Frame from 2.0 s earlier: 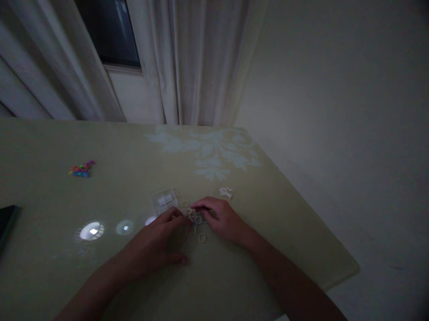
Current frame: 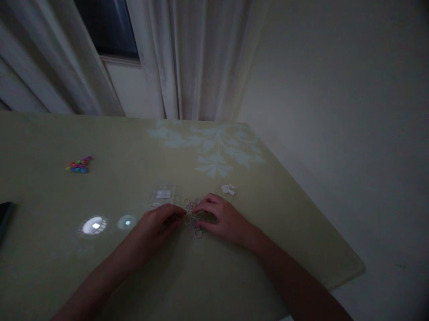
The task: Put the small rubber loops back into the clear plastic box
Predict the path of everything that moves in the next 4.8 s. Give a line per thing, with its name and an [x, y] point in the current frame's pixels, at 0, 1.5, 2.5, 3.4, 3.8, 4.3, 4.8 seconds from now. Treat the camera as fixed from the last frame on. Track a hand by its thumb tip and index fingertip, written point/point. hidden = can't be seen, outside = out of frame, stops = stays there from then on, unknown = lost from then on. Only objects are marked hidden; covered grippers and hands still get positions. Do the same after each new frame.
bunch of mint green rubber loops: hidden [184, 212] [180, 217] [178, 212] [173, 219] [182, 217] [184, 224]
left hand: [178, 218]/[184, 218] [183, 211]/[189, 211] [186, 213]/[185, 215] [185, 208]/[184, 205] [186, 212]/[170, 223] [187, 215]/[188, 213] [192, 222]/[194, 220]
right hand: [195, 225]/[191, 213] [202, 211]/[199, 209] [204, 207]/[204, 206] [207, 214]/[209, 211] [212, 214]/[211, 214] [214, 213]/[213, 212] [200, 224]/[200, 222]

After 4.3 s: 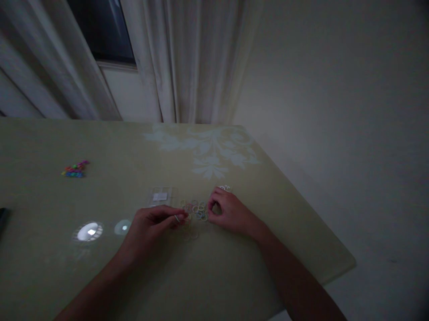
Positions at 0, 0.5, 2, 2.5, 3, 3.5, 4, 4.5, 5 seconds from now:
bunch of mint green rubber loops: [178, 218] [180, 225] [176, 215] [177, 214] [183, 220] [178, 215] [181, 221] [187, 224] [184, 221]
right hand: [210, 214]/[209, 213] [195, 224]/[195, 223] [194, 209]/[194, 209] [195, 215]/[192, 214] [192, 213]/[192, 214] [199, 211]/[199, 209] [201, 217]/[200, 215] [192, 222]/[194, 221] [202, 212]/[200, 209]

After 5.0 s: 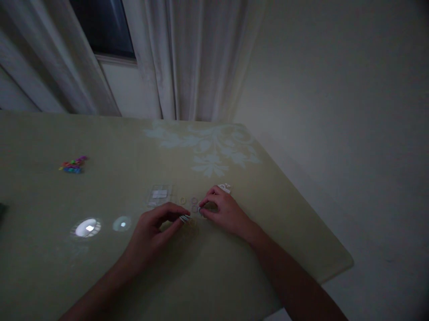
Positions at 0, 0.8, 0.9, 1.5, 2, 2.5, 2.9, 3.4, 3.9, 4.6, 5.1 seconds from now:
bunch of mint green rubber loops: [184, 218] [186, 221] [184, 217] [186, 220] [187, 219] [186, 220] [186, 222] [188, 222] [186, 218] [191, 226] [176, 216]
left hand: [183, 217]/[188, 216] [186, 218]/[191, 217] [183, 216]/[189, 215] [181, 217]/[189, 217] [184, 218]/[189, 217] [184, 218]/[189, 217] [182, 219]/[190, 218] [185, 220]/[190, 220] [181, 217]/[189, 214] [185, 223]/[193, 222] [153, 184]/[158, 187]
right hand: [202, 210]/[200, 207] [192, 218]/[192, 218] [196, 213]/[196, 213] [203, 218]/[201, 217] [200, 201]/[199, 204] [208, 202]/[207, 202] [204, 204]/[204, 205] [195, 215]/[195, 215] [219, 220]/[218, 220] [194, 224]/[195, 223] [197, 204]/[195, 205]

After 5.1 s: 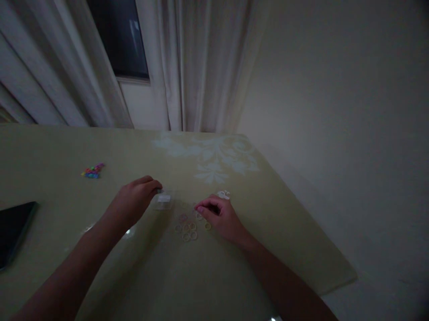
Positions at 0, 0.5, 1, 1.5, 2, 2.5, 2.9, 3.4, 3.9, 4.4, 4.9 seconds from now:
bunch of mint green rubber loops: [177, 218] [166, 210] [156, 203] stops
bunch of pale pink rubber loops: hidden hidden hidden hidden [191, 229] [189, 227] [157, 197] [162, 201] [173, 214] [166, 210] [170, 213]
left hand: [159, 190]/[163, 192] [148, 197]/[155, 204] [179, 215]/[185, 219] [176, 230]/[177, 237] [185, 224]/[188, 228] [186, 223]/[189, 225] [160, 197]/[157, 194] [166, 200]/[157, 204] [179, 210]/[172, 212] [172, 205]/[162, 209] [176, 208]/[166, 212]
right hand: [197, 209]/[195, 210] [197, 206]/[196, 207] [195, 224]/[192, 221] [196, 240]/[196, 238] [193, 224]/[196, 224] [190, 223]/[192, 223] [159, 276]/[158, 254] [168, 252]/[174, 248] [173, 249]/[179, 246] [180, 237]/[180, 230] [176, 236]/[179, 231]

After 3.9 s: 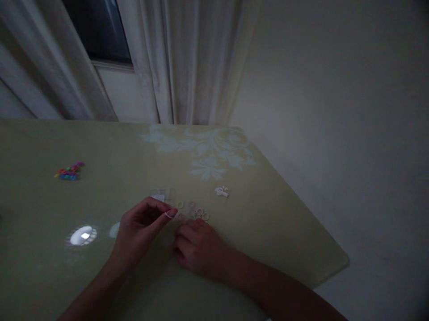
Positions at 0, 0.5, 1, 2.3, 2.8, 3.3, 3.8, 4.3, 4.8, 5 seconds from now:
bunch of pale pink rubber loops: [168, 216] [161, 212] [166, 215] [173, 221] [174, 220] [181, 220] stops
left hand: [175, 211]/[167, 214] [167, 206]/[156, 211] [172, 209]/[161, 215] [181, 216]/[175, 220] [178, 216]/[179, 217] [183, 219]/[186, 218] [180, 221]/[188, 218] [179, 220]/[187, 213] [183, 221]/[187, 220] [182, 220]/[187, 217]
right hand: [171, 251]/[176, 247] [178, 238]/[177, 231] [173, 237]/[176, 231] [192, 242]/[190, 240] [191, 231]/[191, 229] [190, 222]/[191, 223] [189, 221]/[191, 223] [187, 224]/[190, 226] [184, 227]/[189, 222] [188, 223]/[189, 222]

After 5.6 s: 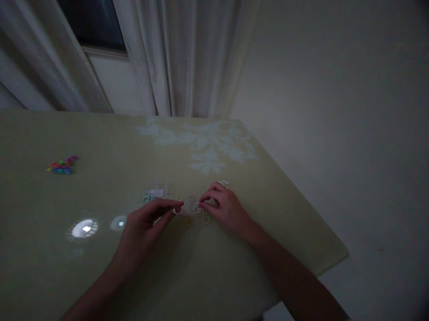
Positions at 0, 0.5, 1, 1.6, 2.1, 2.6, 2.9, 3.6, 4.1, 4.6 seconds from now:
bunch of pale pink rubber loops: [175, 211] [176, 213] [184, 218] [184, 218] [187, 218] [185, 217] [174, 207] [146, 190] [142, 189] hidden
left hand: [175, 210]/[180, 206] [175, 212]/[182, 207] [184, 217]/[188, 217] [180, 215]/[186, 214] [188, 216]/[190, 208] [188, 216]/[192, 214] [177, 207]/[177, 204] [148, 191]/[147, 187] [140, 186]/[145, 186] [144, 189]/[154, 186]
right hand: [199, 204]/[200, 202] [198, 212]/[199, 213] [190, 212]/[191, 215] [201, 204]/[201, 203] [194, 208]/[195, 207] [189, 216]/[191, 215] [195, 206]/[193, 206] [207, 190]/[202, 189] [202, 195]/[199, 195] [199, 198]/[196, 198]

